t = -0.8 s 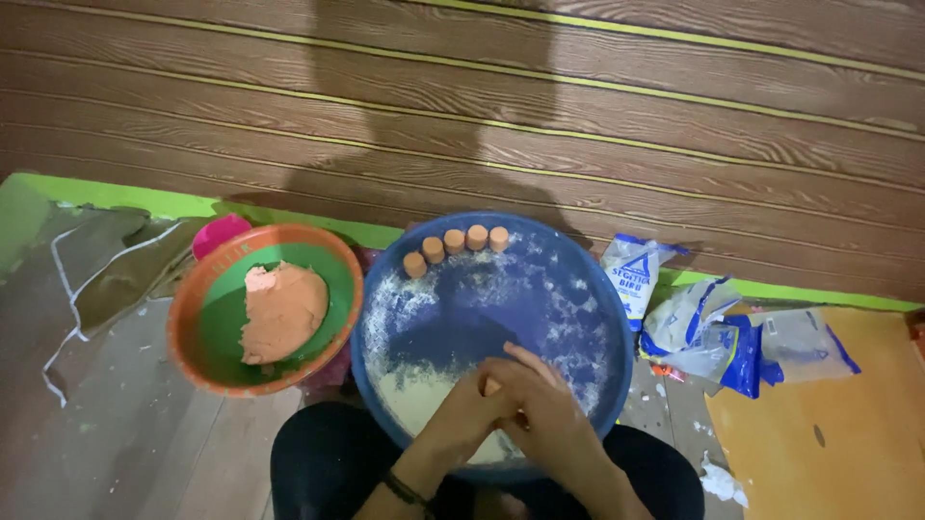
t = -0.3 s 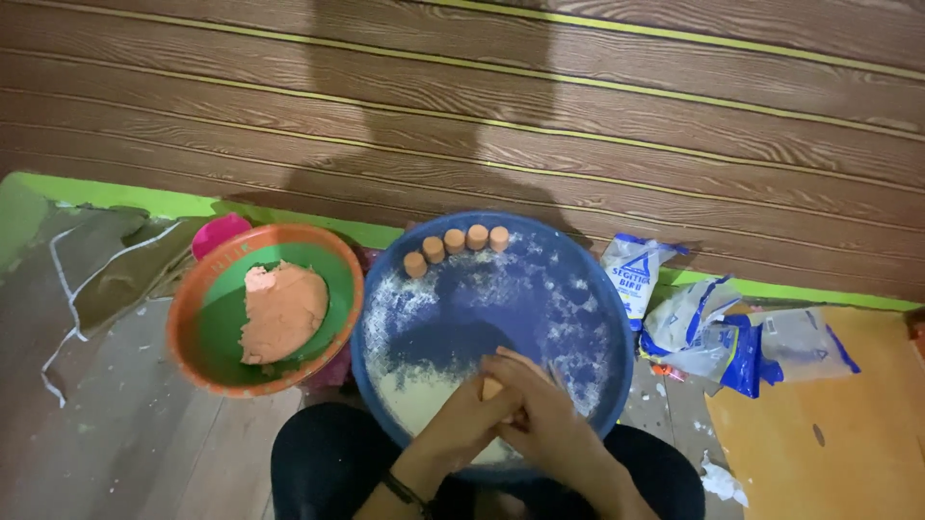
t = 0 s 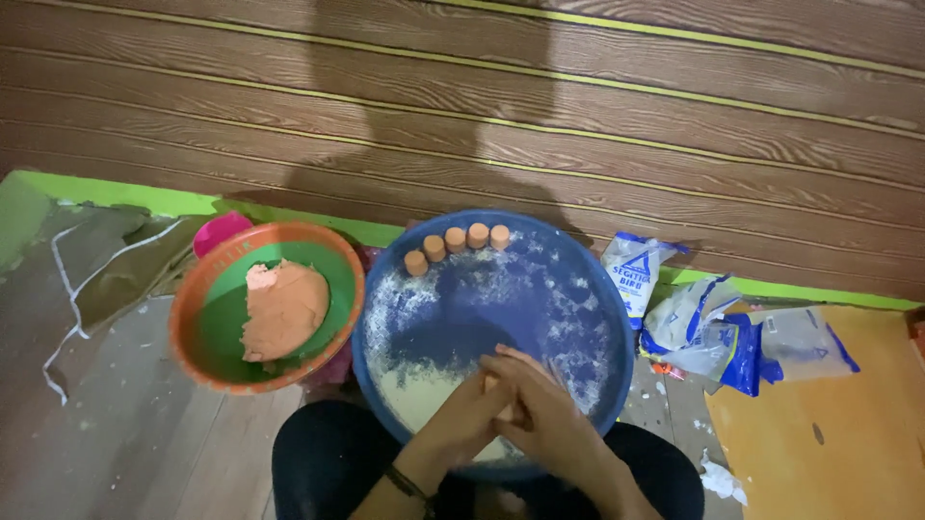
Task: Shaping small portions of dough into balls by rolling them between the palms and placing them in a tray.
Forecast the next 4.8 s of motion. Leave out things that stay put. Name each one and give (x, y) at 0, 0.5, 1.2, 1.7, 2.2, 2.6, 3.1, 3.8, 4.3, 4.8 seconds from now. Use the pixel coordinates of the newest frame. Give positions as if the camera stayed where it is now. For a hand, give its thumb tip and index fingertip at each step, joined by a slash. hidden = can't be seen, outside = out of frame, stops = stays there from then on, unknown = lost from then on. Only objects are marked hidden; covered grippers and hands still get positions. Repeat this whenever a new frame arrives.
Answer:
small orange dough piece: (499, 396) (503, 405) (504, 405) (497, 398) (496, 399) (499, 403) (501, 409) (499, 410) (499, 413) (495, 376)
left hand: (515, 381)/(530, 379) (516, 396)/(519, 404) (508, 392)/(509, 412) (522, 397)/(530, 392) (518, 413)/(526, 404) (513, 388)/(531, 394) (511, 394)/(527, 394) (489, 380)/(525, 403) (509, 396)/(525, 405) (512, 395)/(513, 363)
right hand: (501, 428)/(484, 366) (498, 435)/(485, 387) (502, 431)/(487, 382) (500, 437)/(485, 371) (501, 438)/(483, 381) (506, 436)/(484, 382) (502, 431)/(483, 388) (500, 439)/(489, 379) (494, 443)/(480, 389) (503, 421)/(504, 354)

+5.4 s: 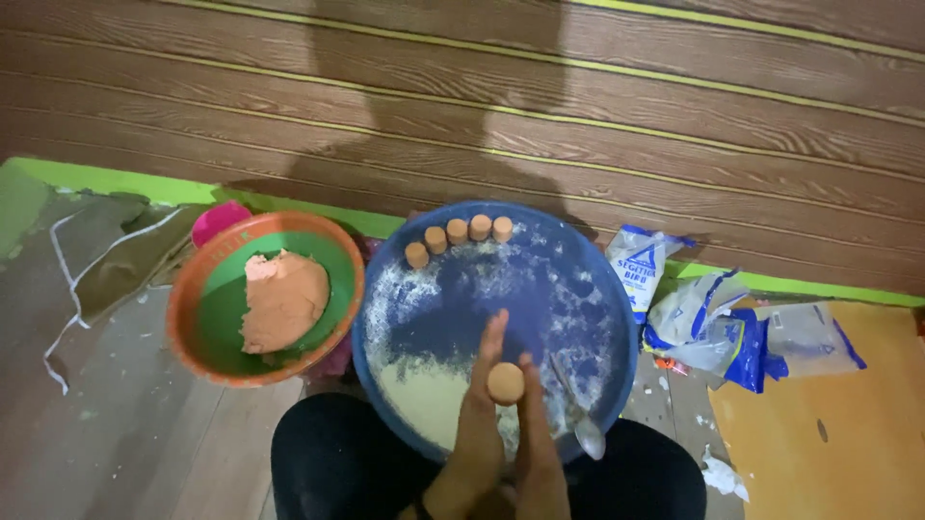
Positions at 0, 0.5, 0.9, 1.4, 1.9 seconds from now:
small orange dough piece: (504, 383) (541, 399) (523, 405) (556, 412) (527, 407)
left hand: (473, 381)/(505, 322) (546, 415)/(528, 368) (539, 407)/(519, 348) (551, 474)/(546, 384) (507, 353)/(517, 347)
right hand: (485, 432)/(516, 370) (496, 448)/(544, 365) (569, 407)/(539, 372) (621, 425)/(577, 334) (519, 409)/(545, 354)

